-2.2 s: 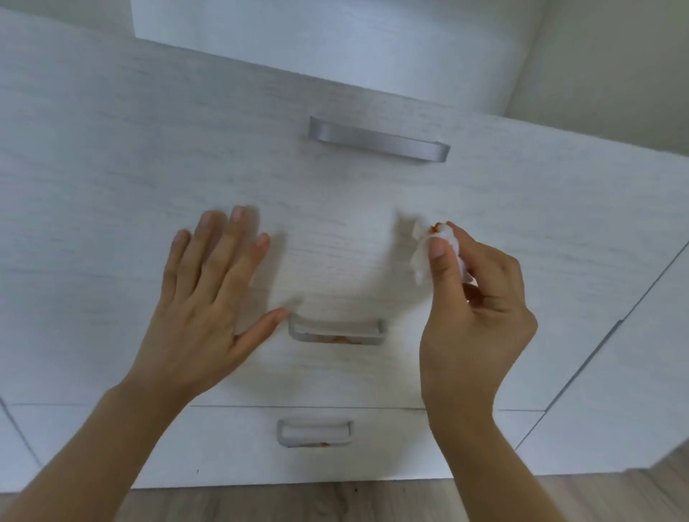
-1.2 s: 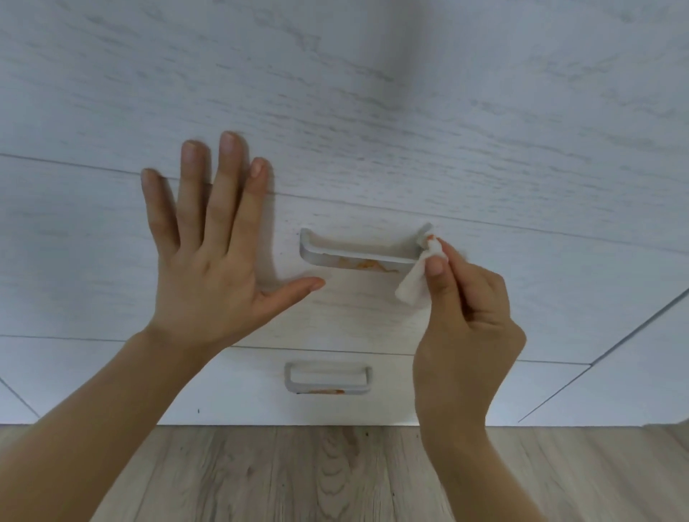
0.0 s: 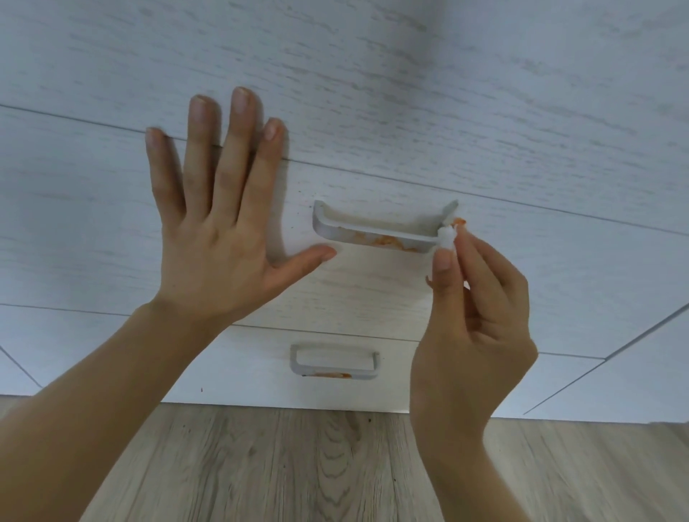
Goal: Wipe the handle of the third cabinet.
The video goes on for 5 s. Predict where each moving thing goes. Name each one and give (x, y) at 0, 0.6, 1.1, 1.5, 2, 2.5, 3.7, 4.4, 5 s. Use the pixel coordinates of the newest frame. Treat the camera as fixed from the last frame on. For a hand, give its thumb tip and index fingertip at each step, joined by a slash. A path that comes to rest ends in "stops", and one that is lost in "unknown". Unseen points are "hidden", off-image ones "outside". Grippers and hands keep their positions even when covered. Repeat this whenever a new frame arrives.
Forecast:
crumpled white tissue: (447, 236) (418, 242) (405, 245) (402, 245) (391, 237) (384, 237) (363, 232) (329, 217) (346, 227)
right hand: (445, 245)/(464, 222) (410, 248)/(425, 238) (406, 244)/(420, 237) (412, 236)/(436, 217) (398, 241)/(415, 216) (384, 242)/(407, 217) (369, 237)/(383, 208) (347, 203)/(347, 170) (348, 230)/(354, 209)

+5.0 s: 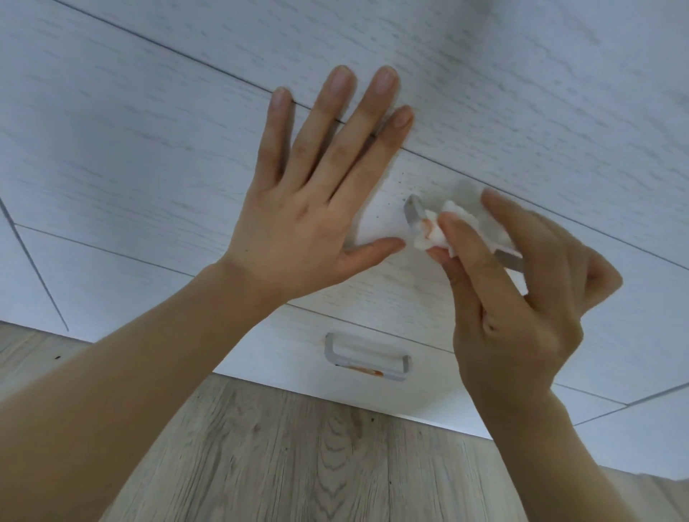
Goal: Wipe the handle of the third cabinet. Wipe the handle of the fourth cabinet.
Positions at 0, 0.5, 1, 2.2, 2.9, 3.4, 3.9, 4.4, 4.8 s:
crumpled white tissue: (439, 228) (445, 234) (436, 224) (422, 217) (544, 265) (458, 351) (415, 370) (406, 376) (377, 376)
left hand: (411, 217)/(384, 95) (407, 220)/(386, 96) (410, 218)/(385, 97) (411, 211)/(382, 98) (406, 221)/(375, 93) (323, 327)/(317, 252) (317, 342)/(301, 285) stops
right hand: (441, 232)/(452, 212) (451, 245)/(460, 215) (448, 223)/(455, 201) (412, 207)/(422, 197) (560, 259)/(518, 268) (464, 343)/(463, 334) (418, 365)/(419, 356) (404, 376)/(411, 363) (372, 376)/(384, 363)

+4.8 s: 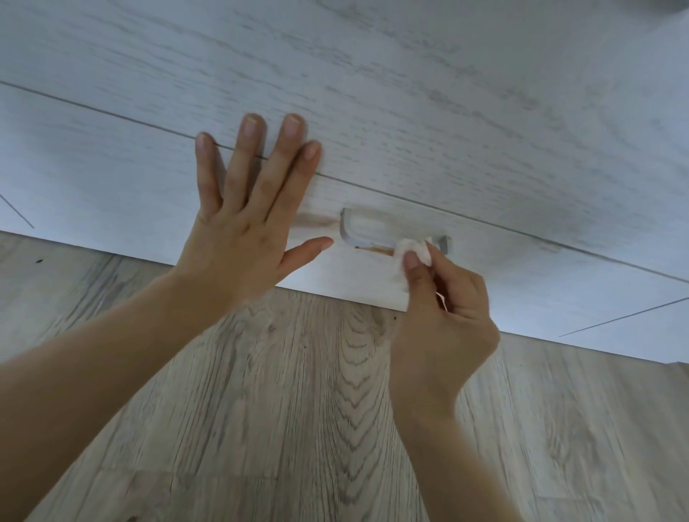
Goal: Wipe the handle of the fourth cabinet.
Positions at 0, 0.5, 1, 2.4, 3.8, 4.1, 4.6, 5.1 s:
crumpled white tissue: (409, 257) (438, 261) (399, 253) (398, 245) (338, 230) (378, 240) (322, 230) (461, 254)
left hand: (330, 226)/(300, 135) (327, 227)/(302, 138) (324, 226)/(302, 138) (322, 224)/(301, 139) (326, 221)/(304, 140) (316, 218)/(304, 142) (307, 214)/(303, 140) (301, 219)/(302, 137)
right hand: (403, 259)/(420, 240) (438, 254)/(450, 241) (397, 247)/(405, 237) (391, 251)/(396, 230) (354, 228)/(352, 218) (386, 244)/(387, 230) (348, 233)/(340, 216) (461, 251)/(462, 241)

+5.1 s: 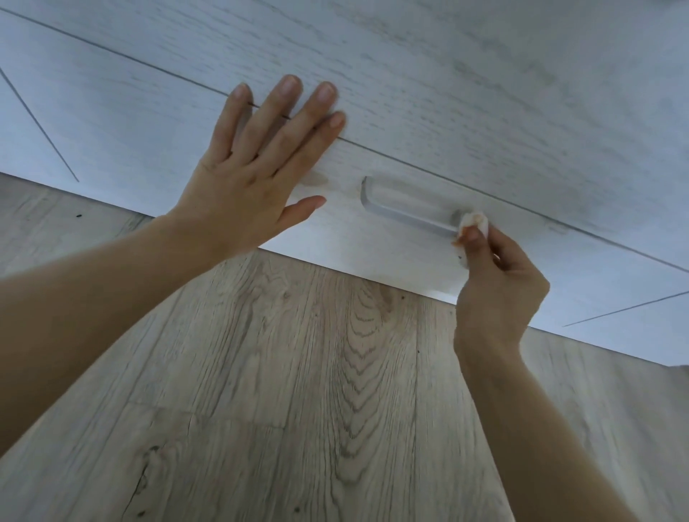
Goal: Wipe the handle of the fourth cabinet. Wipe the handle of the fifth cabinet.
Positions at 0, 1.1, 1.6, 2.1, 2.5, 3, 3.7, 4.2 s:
crumpled white tissue: (472, 228) (358, 132) hidden hidden hidden hidden hidden hidden
left hand: (324, 185)/(333, 104) (196, 145)/(190, 37) unknown
right hand: (472, 225)/(473, 216) (352, 127)/(358, 106) unknown

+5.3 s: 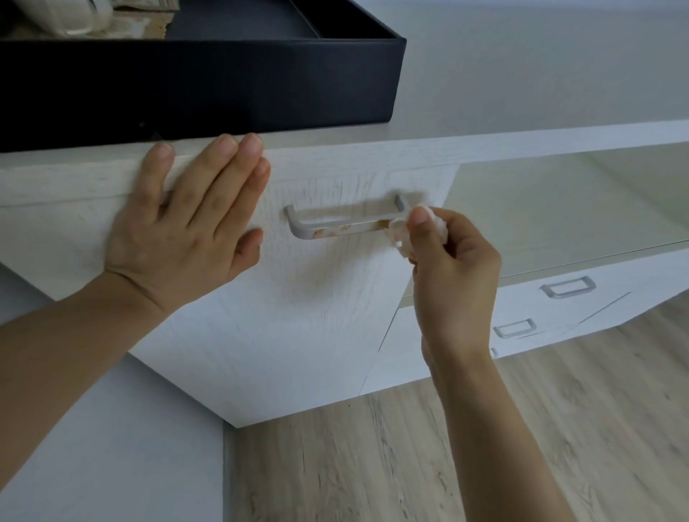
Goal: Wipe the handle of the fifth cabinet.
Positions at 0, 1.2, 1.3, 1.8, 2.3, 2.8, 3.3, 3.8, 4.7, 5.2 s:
crumpled white tissue: (413, 230) (406, 223) (412, 217) (412, 222) (393, 230) (370, 242) (369, 239) (339, 235) (344, 227) (343, 235)
left hand: (251, 207)/(242, 136) (254, 208)/(246, 139) (254, 208)/(246, 138) (254, 208)/(245, 136) (253, 209)/(244, 137) (253, 210)/(247, 138) (255, 210)/(251, 141) (254, 210)/(255, 143) stops
right hand: (422, 207)/(407, 210) (408, 207)/(414, 197) (406, 208)/(414, 197) (414, 211)/(401, 210) (398, 220)/(404, 221) (378, 225)/(379, 233) (372, 222)/(377, 237) (351, 220)/(352, 235) (345, 212)/(352, 211) (348, 219)/(354, 216)

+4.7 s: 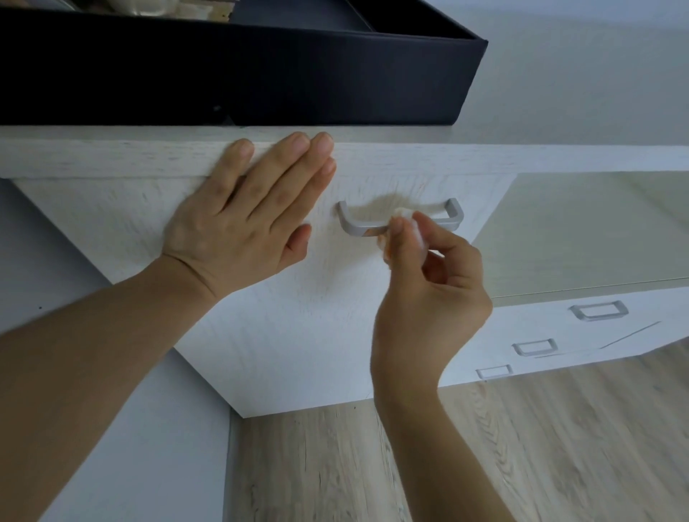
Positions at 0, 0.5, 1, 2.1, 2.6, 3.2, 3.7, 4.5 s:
crumpled white tissue: (401, 230) (398, 238) (370, 240) (322, 243) (377, 244) (462, 219) (402, 244) hidden
left hand: (303, 208)/(319, 138) (305, 209)/(322, 141) (306, 210)/(324, 142) (315, 215)/(325, 143) (306, 213)/(325, 144) (302, 212)/(321, 143) (296, 225)/(319, 144) unknown
right hand: (402, 215)/(413, 215) (404, 222)/(413, 220) (383, 226)/(393, 227) (329, 229)/(335, 238) (401, 229)/(403, 239) (478, 211)/(464, 208) (419, 224)/(415, 231) unknown

